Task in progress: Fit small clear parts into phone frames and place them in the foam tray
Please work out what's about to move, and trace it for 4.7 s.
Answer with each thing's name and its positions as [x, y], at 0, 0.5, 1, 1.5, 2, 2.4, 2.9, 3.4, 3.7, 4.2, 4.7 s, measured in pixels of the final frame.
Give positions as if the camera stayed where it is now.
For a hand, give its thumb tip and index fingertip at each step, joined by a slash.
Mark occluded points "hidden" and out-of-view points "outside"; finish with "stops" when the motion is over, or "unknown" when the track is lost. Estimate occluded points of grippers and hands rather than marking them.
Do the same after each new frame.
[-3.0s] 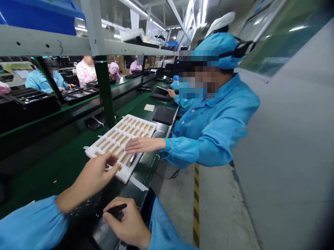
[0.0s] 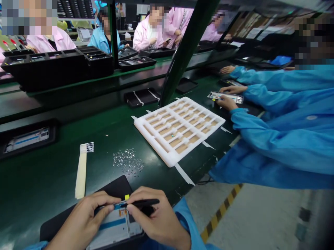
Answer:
black tweezers: [142, 202] [141, 202] [140, 202] [142, 202] [143, 205] [142, 210] [141, 221] [134, 227] [137, 225] [148, 214] [163, 184]
phone frame with blue strips: [112, 225] [114, 226] [113, 227] [113, 226] [113, 225] [113, 225] [114, 224] [115, 222] [115, 221] [118, 213] [118, 213]
left hand: [116, 203]/[124, 201] [116, 202]/[124, 200] [116, 204]/[122, 204] [117, 204]/[122, 203] [117, 204]/[122, 203] [119, 202]/[122, 201] [114, 201]/[118, 195] [115, 203]/[121, 197] [113, 204]/[120, 193] [99, 189]/[97, 180] [88, 154]/[85, 150]
right hand: [129, 205]/[124, 206] [130, 205]/[124, 206] [129, 205]/[124, 206] [129, 204]/[125, 206] [130, 206]/[126, 206] [129, 209]/[124, 207] [129, 213]/[121, 211] [128, 219]/[119, 214] [129, 215]/[121, 213] [134, 207]/[130, 205] [154, 180]/[150, 179]

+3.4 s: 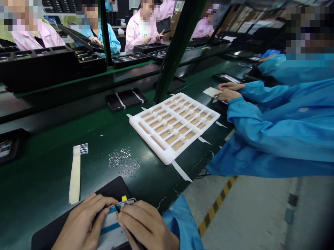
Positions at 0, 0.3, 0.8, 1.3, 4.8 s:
black tweezers: [130, 231] [134, 230] [144, 217] [159, 184] [157, 211]
phone frame with blue strips: [111, 227] [111, 227] [114, 218] [114, 218] hidden
narrow cream backing strip with black tabs: [76, 174] [76, 174] [76, 174] [77, 174] [89, 160]
left hand: [111, 207]/[118, 200] [109, 208]/[116, 195] [93, 193]/[92, 183] [81, 156]/[79, 152] unknown
right hand: [124, 224]/[114, 219] [125, 219]/[116, 218] [131, 210]/[126, 209] [150, 181]/[146, 180] [149, 195]/[145, 199]

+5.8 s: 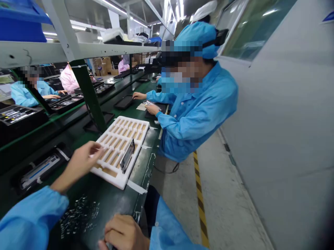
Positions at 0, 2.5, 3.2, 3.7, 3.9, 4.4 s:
black tweezers: [110, 246] [108, 240] outside outside outside outside
phone frame with blue strips: [127, 156] outside outside outside outside outside
right hand: [100, 243]/[107, 247] outside outside outside outside outside

